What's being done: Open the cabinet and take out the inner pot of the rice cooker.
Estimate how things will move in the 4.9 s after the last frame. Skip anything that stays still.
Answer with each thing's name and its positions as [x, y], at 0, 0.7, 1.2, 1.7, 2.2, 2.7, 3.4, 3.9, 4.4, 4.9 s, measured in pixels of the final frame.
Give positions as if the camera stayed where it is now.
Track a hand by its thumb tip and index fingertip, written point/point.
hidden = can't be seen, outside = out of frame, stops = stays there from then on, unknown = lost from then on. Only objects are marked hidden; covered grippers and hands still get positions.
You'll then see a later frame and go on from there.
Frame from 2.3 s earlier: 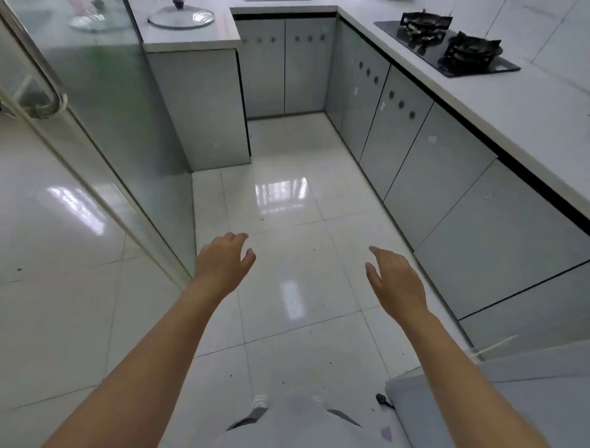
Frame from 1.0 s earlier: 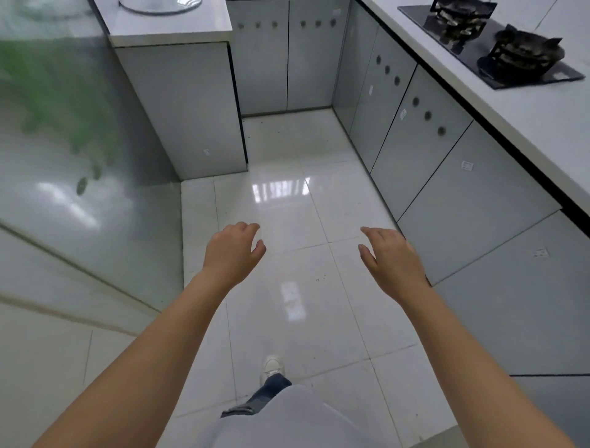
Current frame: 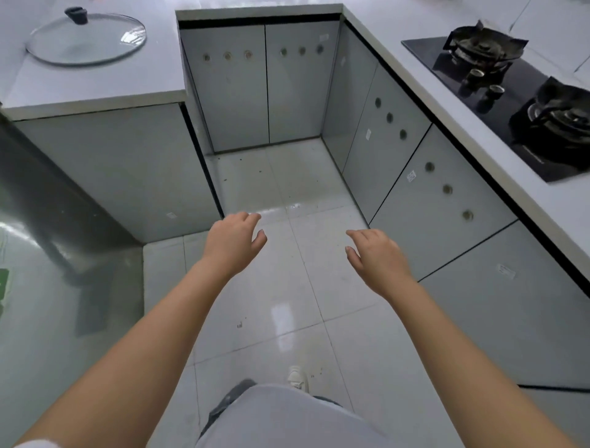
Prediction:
left hand: [260, 227]/[255, 214] [281, 99]/[279, 97] [350, 87]/[352, 86] [385, 110]/[393, 108] [393, 105]/[401, 104] [392, 125]/[402, 125] [374, 180]/[382, 176] [391, 150]/[401, 144] [418, 125]/[436, 110] [428, 112]/[450, 102]
right hand: [349, 245]/[349, 229] [334, 124]/[339, 121] [395, 121]/[407, 121] [426, 155]/[441, 157] [420, 144]/[434, 147] [414, 156]/[428, 158] [381, 208]/[393, 207] [400, 169]/[414, 165] [416, 154]/[431, 149] [429, 149]/[444, 135]

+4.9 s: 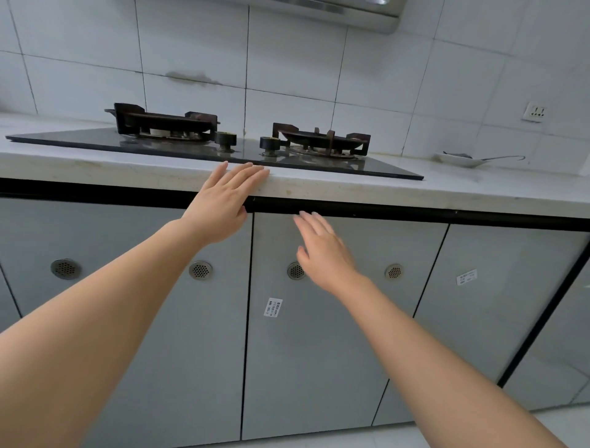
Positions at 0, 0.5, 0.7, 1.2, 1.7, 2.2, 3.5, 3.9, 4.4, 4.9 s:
grey cabinet door with three round vents: [328, 323] [328, 323] [328, 324] [328, 326] [331, 331] [329, 328] [327, 325] [336, 338] [360, 358] [412, 383]
left hand: [236, 201]/[264, 164] [240, 209]/[265, 165] [238, 210]/[265, 164] [238, 211]/[265, 164] [228, 209]/[264, 161] [230, 207]/[264, 161] [231, 208]/[265, 161] [230, 213]/[264, 161] [285, 215]/[307, 167] [365, 224]/[380, 177]
right hand: [305, 243]/[295, 212] [298, 243]/[294, 210] [300, 244]/[293, 211] [303, 249]/[301, 206] [310, 241]/[302, 195] [308, 234]/[300, 195] [295, 225]/[302, 204] [310, 211]/[313, 216] [353, 239]/[362, 252] [462, 287]/[483, 297]

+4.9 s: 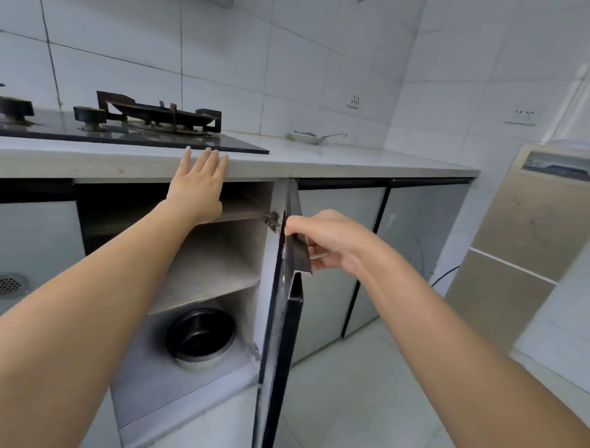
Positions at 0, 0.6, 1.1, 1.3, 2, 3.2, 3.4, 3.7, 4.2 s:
grey cabinet door with three round vents: [280, 328] [341, 326] [347, 325] [347, 323] [360, 353] stops
left hand: [215, 197]/[222, 151] [249, 197]/[250, 153] [244, 198]/[249, 156] [241, 202]/[248, 165] [183, 335]/[181, 321] [185, 353]/[173, 351] [185, 352]/[171, 349] [187, 352]/[174, 349] [185, 365]/[175, 356]
right hand: [284, 234]/[296, 237] [404, 241]/[393, 243] [394, 242]/[398, 204] [384, 242]/[387, 206] [259, 311]/[253, 293] [224, 342]/[228, 342] [224, 343]/[227, 341] [226, 346]/[227, 340] [231, 354]/[231, 348]

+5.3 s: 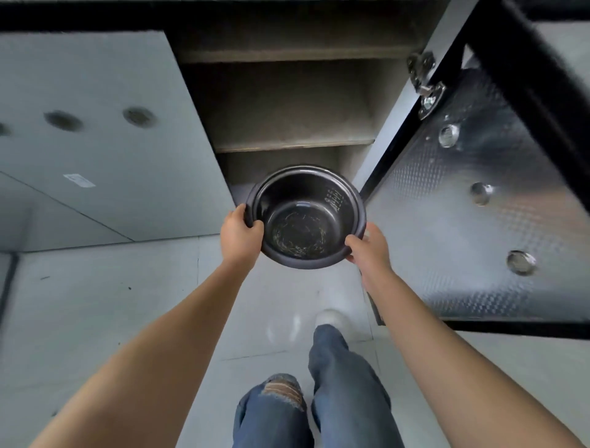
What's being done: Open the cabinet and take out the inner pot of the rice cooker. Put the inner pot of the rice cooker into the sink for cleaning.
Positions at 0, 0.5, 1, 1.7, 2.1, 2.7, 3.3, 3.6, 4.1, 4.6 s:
black rice cooker inner pot: [305, 217] [302, 294] hidden hidden hidden hidden hidden hidden hidden hidden
left hand: [254, 224]/[257, 215] [142, 314]/[153, 304] unknown
right hand: [348, 242]/[348, 224] [434, 373]/[434, 312] unknown

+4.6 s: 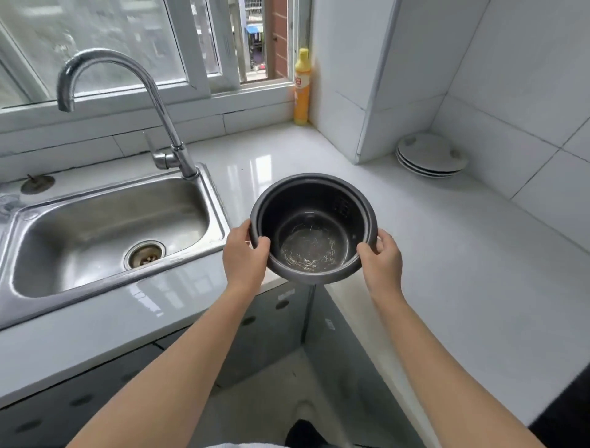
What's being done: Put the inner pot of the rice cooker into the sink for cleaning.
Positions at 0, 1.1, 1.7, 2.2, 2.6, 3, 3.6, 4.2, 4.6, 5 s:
black rice cooker inner pot: [313, 228] [292, 187] [289, 178] [289, 179] [289, 179] [289, 179] [289, 179] [290, 178] [275, 174] [222, 172]
left hand: [261, 239]/[265, 233] [255, 190]/[257, 193] [255, 179]/[254, 175] [248, 188]/[240, 178] [240, 206]/[235, 196] [232, 200]/[230, 194] [238, 176]/[237, 171] [250, 173]/[248, 178] [233, 174]/[231, 179] [175, 178]/[173, 180]
right hand: [360, 247]/[358, 232] [327, 194]/[330, 183] [321, 183]/[326, 171] [330, 184]/[333, 172] [336, 194]/[333, 180] [336, 198]/[334, 190] [337, 181]/[336, 176] [326, 175]/[328, 176] [314, 169]/[315, 175] [261, 163]/[262, 167]

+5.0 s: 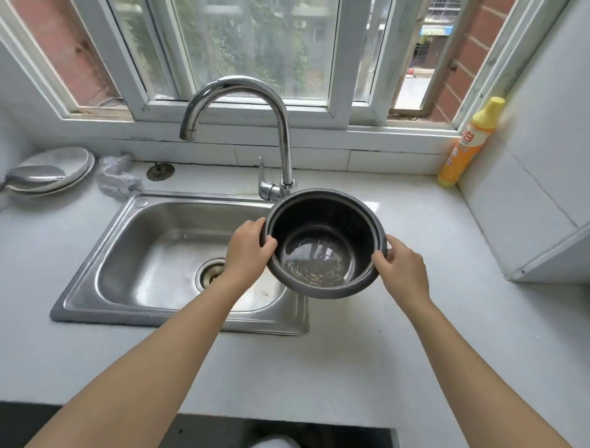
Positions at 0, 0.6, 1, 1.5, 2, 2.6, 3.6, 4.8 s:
black rice cooker inner pot: [324, 243] [223, 256] [194, 245] [190, 249] [196, 255] [214, 255] stops
left hand: [268, 234]/[266, 233] [159, 265]/[155, 257] [133, 245]/[137, 239] [143, 235]/[152, 226] [154, 243]/[162, 234] [174, 246]/[178, 230] [175, 239]/[183, 226] [176, 239]/[183, 225]
right hand: [378, 253]/[376, 259] [273, 248]/[277, 248] [241, 246]/[247, 252] [226, 264]/[236, 266] [229, 266]/[242, 254] [246, 265]/[255, 253] [256, 174]/[270, 162] [261, 174]/[263, 173]

